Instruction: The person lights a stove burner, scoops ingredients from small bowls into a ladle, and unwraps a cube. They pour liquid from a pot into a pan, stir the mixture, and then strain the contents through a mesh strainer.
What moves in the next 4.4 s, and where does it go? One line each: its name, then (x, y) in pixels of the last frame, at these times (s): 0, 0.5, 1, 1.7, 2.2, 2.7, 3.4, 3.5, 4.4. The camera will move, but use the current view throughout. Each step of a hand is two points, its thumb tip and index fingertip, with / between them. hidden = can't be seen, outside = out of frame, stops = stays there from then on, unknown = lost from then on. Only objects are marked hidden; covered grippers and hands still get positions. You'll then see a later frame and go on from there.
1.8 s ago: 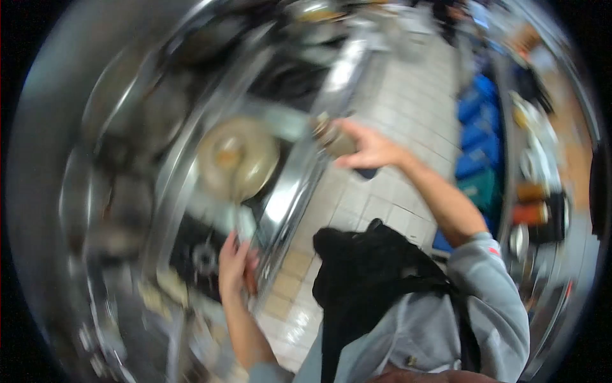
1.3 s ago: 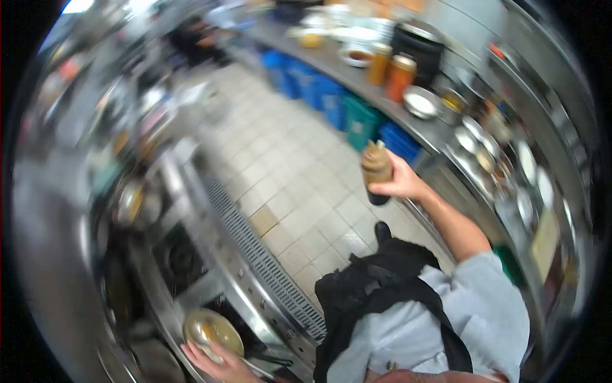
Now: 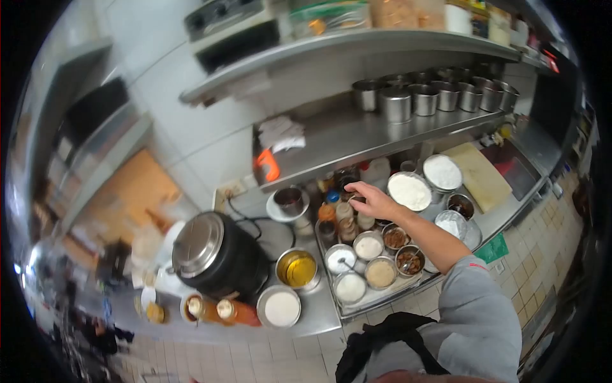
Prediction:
bouillon cube in gold foil: hidden hidden hidden hidden (468, 81) (387, 204) (372, 213) stops
left hand: outside/(191, 378) (243, 31)/(246, 20) outside (423, 5)/outside (465, 81)/(469, 75) (387, 208)/(391, 192) (368, 214)/(364, 201) (367, 211)/(365, 200) (355, 210)/(352, 208)
right hand: (354, 203)/(348, 187) (464, 135)/(461, 126) (484, 160)/(483, 155) (481, 180)/(480, 177) (461, 168)/(454, 161) (393, 200)/(383, 193) (377, 213)/(369, 204) stops

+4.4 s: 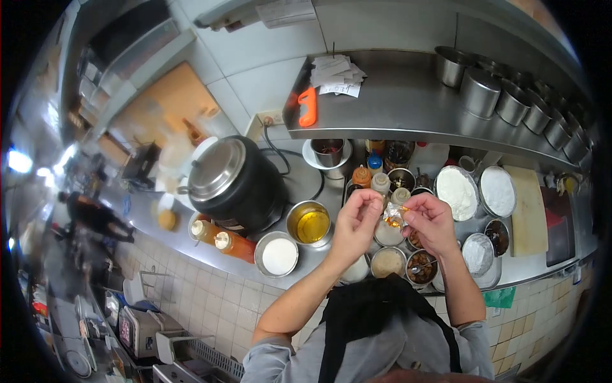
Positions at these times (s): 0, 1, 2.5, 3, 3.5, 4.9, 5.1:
white paper order ticket: (285, 11) (285, 11) (285, 11) (290, 22) (331, 33) hidden hidden
left hand: (380, 206)/(379, 201) (322, 222)/(322, 215) (280, 269)/(281, 261) (241, 315)/(240, 310) (242, 335)/(241, 332) outside outside

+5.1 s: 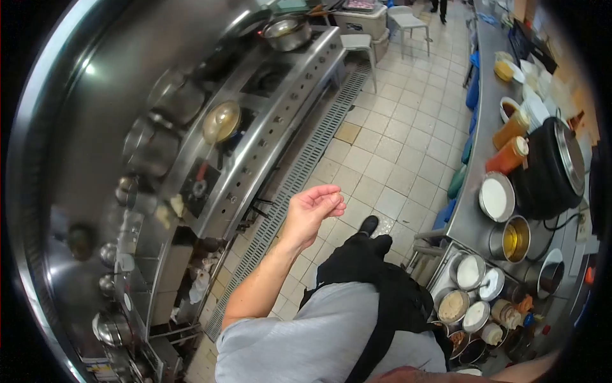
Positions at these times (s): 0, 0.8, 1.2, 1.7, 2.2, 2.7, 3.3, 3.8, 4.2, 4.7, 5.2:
long steel ladle with wooden handle: (210, 146) (210, 146) (213, 140) (222, 125) (231, 126) (238, 112) (226, 125) (235, 111) (233, 105) (241, 101) (242, 106)
frying pan with black handle: (222, 122) (222, 122) (222, 122) (222, 122) (222, 122) (217, 124) (216, 123) (209, 122) (220, 123) stops
left hand: (336, 194)/(338, 187) (187, 138)/(187, 141) (207, 166)/(201, 165) (226, 131)/(229, 131) (218, 136)/(223, 134) (213, 153)/(215, 155) (211, 154)/(211, 156) (202, 150)/(196, 148) (259, 143)/(262, 148) (267, 140)/(274, 143) (214, 161)/(218, 160)

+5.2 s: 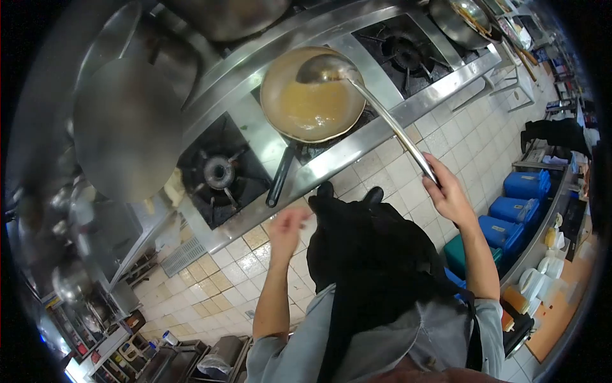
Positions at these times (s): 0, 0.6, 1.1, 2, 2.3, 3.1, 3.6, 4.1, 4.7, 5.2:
long steel ladle with wooden handle: (390, 121) (356, 150) (366, 128) (347, 153) (383, 111) (372, 117) (367, 120) (385, 116) (316, 187) (256, 244)
left hand: (299, 213)/(302, 205) (278, 198)/(272, 186) (265, 197)/(266, 188) (260, 206)/(261, 197) (244, 215)/(246, 206) unknown
right hand: (427, 181)/(426, 157) (378, 189)/(374, 176) (381, 179)/(383, 161) (361, 191)/(356, 175) (398, 193)/(402, 167) unknown

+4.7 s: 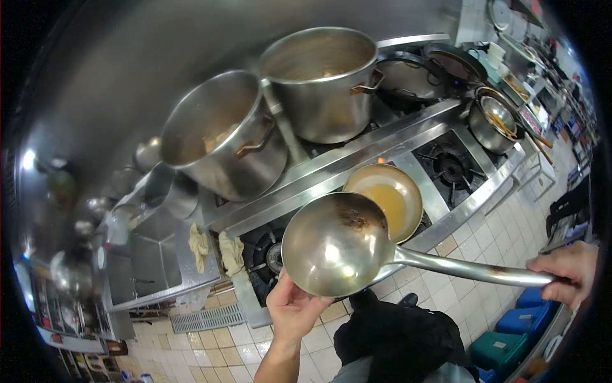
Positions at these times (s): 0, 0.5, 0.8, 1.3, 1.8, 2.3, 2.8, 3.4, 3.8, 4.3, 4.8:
long steel ladle with wooden handle: (430, 262) (410, 288) (411, 307) (417, 330) (428, 236) (422, 251) (423, 241) (420, 242) (430, 234) (419, 249) (460, 266)
frying pan with black handle: (387, 202) (387, 202) (387, 202) (387, 202) (387, 202) (387, 202) (381, 205) (382, 207) (382, 207) (382, 206) (421, 214)
left hand: (331, 292)/(311, 264) (319, 352)/(282, 313) (296, 372)/(273, 340) (252, 382)/(254, 357) (334, 250)/(320, 219) (352, 246)/(336, 229) (358, 274)/(359, 276) (365, 275)/(366, 277) (362, 272)/(365, 275) (369, 274)/(370, 275) (387, 287)/(379, 297)
right hand: (540, 297)/(534, 267) (528, 318)/(525, 282) (525, 315)/(521, 279) (530, 309)/(523, 274) (525, 305)/(522, 269) (446, 299)/(444, 284) (428, 275)/(428, 262) (426, 282)/(423, 264) (438, 281)/(442, 257) (426, 281)/(424, 266) (455, 309)/(461, 284)

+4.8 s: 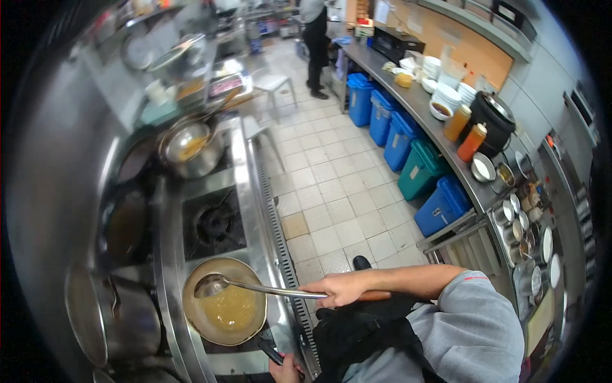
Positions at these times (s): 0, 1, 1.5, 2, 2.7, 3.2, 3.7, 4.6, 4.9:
long steel ladle with wooden handle: (277, 291) (402, 106) (409, 77) (430, 75) (432, 69) (429, 74) stops
frying pan with black handle: (225, 301) (414, 45) (398, 15) (407, 22) (414, 24) (414, 29) stops
left hand: (283, 353)/(293, 359) (375, 138)/(370, 136) (369, 79)/(366, 80) (383, 67)/(381, 67) (389, 62)/(386, 62) (387, 63)/(384, 63) stops
right hand: (321, 304)/(300, 289) (422, 130)/(416, 120) (414, 92)/(415, 91) (430, 87)/(433, 87) (432, 78)/(434, 78) (429, 81)/(431, 81) stops

